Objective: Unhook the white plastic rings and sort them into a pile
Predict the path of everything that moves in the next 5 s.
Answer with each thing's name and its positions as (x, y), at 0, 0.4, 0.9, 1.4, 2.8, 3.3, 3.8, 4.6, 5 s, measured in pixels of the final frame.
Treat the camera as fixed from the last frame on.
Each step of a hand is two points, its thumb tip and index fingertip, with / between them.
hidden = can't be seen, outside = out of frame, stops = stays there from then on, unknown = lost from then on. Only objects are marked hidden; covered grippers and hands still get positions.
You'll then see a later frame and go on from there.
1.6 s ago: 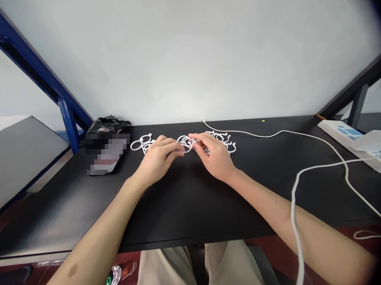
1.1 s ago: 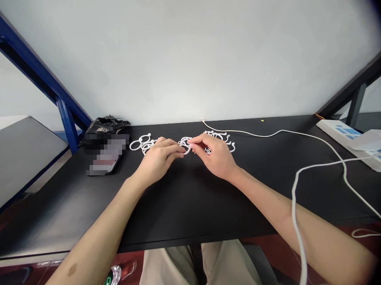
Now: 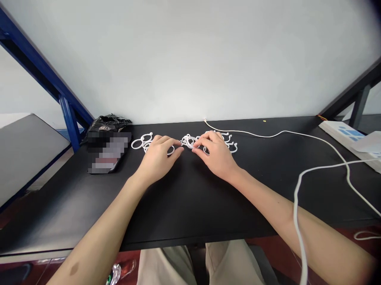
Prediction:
white plastic ring: (188, 142) (188, 143) (184, 149) (184, 150) hidden hidden hidden hidden hidden
left hand: (182, 148)/(182, 146) (190, 150)/(188, 140) (186, 155)/(187, 142) (188, 155)/(187, 145) (187, 157)/(188, 140) (182, 158)/(189, 136) (189, 159)/(192, 145) (180, 147)/(176, 136) (189, 149)/(188, 141)
right hand: (194, 150)/(193, 149) (189, 153)/(189, 157) (194, 147)/(188, 143) (195, 146)/(191, 146) (190, 153)/(188, 155) (193, 151)/(186, 149) (193, 148)/(189, 150) (192, 150)/(187, 153) (191, 151)/(191, 146)

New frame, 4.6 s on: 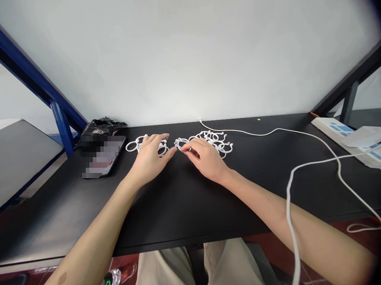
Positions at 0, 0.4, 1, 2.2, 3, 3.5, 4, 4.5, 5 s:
white plastic ring: hidden hidden hidden hidden (194, 142) (194, 142) (179, 144) (183, 148) (182, 148)
left hand: (175, 148)/(171, 137) (183, 149)/(183, 142) (185, 155)/(183, 144) (185, 152)/(182, 140) (184, 156)/(184, 146) (166, 147)/(160, 136) (174, 143)/(175, 140) (178, 148)/(177, 149) (179, 149)/(179, 152)
right hand: (187, 151)/(182, 154) (185, 151)/(185, 147) (191, 145)/(185, 148) (184, 155)/(186, 144) (187, 148)/(182, 151) (196, 149)/(197, 147) (185, 149)/(182, 153) (188, 146)/(185, 147) (189, 145)/(187, 145)

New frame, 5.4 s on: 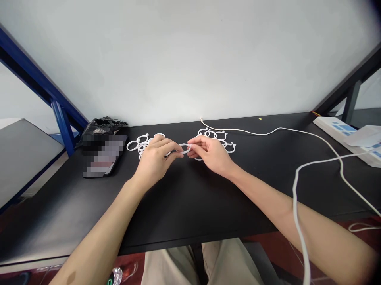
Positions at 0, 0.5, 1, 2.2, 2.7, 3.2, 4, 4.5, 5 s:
white plastic ring: (184, 148) (175, 142) hidden hidden hidden hidden hidden hidden hidden
white plastic ring: hidden (197, 154) (197, 157) (178, 156) (181, 155) (161, 143) hidden hidden hidden
left hand: (180, 151)/(181, 154) (174, 147)/(173, 149) (179, 145)/(177, 146) (178, 147)/(177, 149) (183, 149)/(182, 149) (167, 145)/(163, 135) (186, 148)/(186, 144) stops
right hand: (191, 145)/(188, 145) (195, 148)/(191, 145) (194, 148)/(187, 152) (187, 154)/(177, 149) (190, 149)/(182, 149) (211, 135)/(206, 138) (192, 147)/(190, 149) (187, 156)/(184, 150) (191, 151)/(192, 152)

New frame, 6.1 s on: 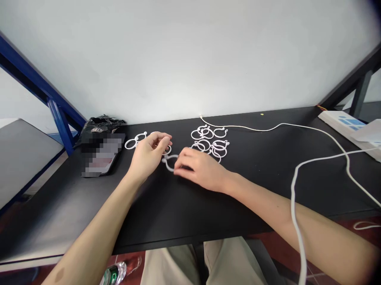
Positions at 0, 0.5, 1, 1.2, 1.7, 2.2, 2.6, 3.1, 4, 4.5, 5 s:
white plastic ring: (171, 163) (179, 139) (179, 148) (179, 149) (171, 140) hidden hidden hidden hidden hidden hidden
white plastic ring: hidden hidden hidden hidden hidden hidden hidden hidden (194, 145) (179, 145) (185, 151)
left hand: (170, 137)/(171, 138) (183, 145)/(183, 136) (182, 154)/(185, 139) (183, 155)/(186, 140) (173, 145)/(173, 132) (182, 153)/(181, 137) (185, 153)/(182, 134) (183, 160)/(187, 138) (166, 142)/(163, 129) (185, 152)/(182, 135) (188, 158)/(189, 142)
right hand: (175, 170)/(176, 172) (182, 151)/(181, 153) (189, 146)/(180, 143) (189, 146)/(182, 147) (192, 144)/(188, 136) (188, 145)/(186, 147) (184, 144)/(186, 147) (183, 148)/(185, 146) (195, 148)/(197, 152) (183, 149)/(183, 150) (188, 142)/(187, 148)

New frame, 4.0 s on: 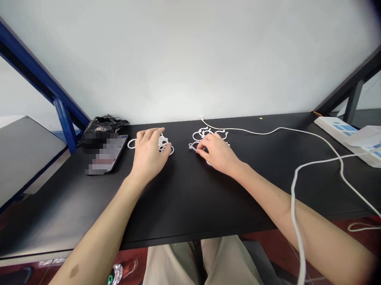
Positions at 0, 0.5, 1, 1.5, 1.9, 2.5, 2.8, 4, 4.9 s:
white plastic ring: (196, 146) (182, 146) (188, 151) hidden hidden hidden hidden hidden hidden
white plastic ring: hidden hidden hidden (219, 150) (215, 150) (194, 153) (189, 152) hidden hidden
white plastic ring: hidden hidden hidden hidden hidden hidden hidden (213, 146) (187, 151)
left hand: (169, 143)/(166, 130) (187, 153)/(185, 136) (190, 158)/(192, 143) (160, 139)/(151, 125) (178, 147)/(179, 140) (197, 156)/(196, 157) (197, 159)/(194, 148) (171, 143)/(171, 137) (192, 158)/(189, 144)
right hand: (197, 149)/(199, 153) (187, 149)/(186, 150) (191, 143)/(190, 148) (213, 133)/(216, 138) (209, 151)/(219, 155) (194, 146)/(196, 149) (191, 146)/(189, 145) (208, 151)/(215, 151) (193, 155)/(187, 148)

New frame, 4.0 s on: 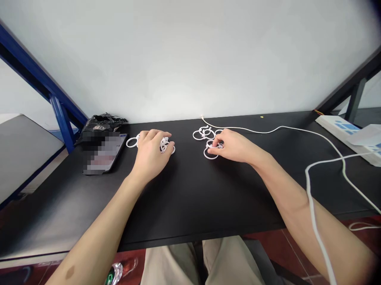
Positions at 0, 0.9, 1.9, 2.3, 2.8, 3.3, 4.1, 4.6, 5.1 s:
white plastic ring: (213, 146) (187, 150) hidden hidden hidden hidden hidden hidden hidden
white plastic ring: (211, 154) hidden (209, 154) (193, 153) (188, 150) (187, 153) hidden hidden hidden
white plastic ring: hidden hidden hidden hidden hidden hidden (205, 136) (197, 141) (188, 148)
left hand: (171, 142)/(170, 136) (192, 157)/(189, 143) (154, 138)/(145, 127) (186, 150)/(184, 138) (194, 156)/(191, 146) (192, 161)/(190, 147) (167, 142)/(162, 132) (184, 150)/(185, 140) (190, 156)/(188, 143)
right hand: (208, 150)/(215, 150) (193, 154)/(187, 147) (205, 147)/(211, 150) (194, 146)/(196, 148) (193, 143)/(194, 145) (188, 150)/(188, 150) (205, 142)/(201, 140) (197, 142)/(193, 137) (190, 146)/(185, 144)

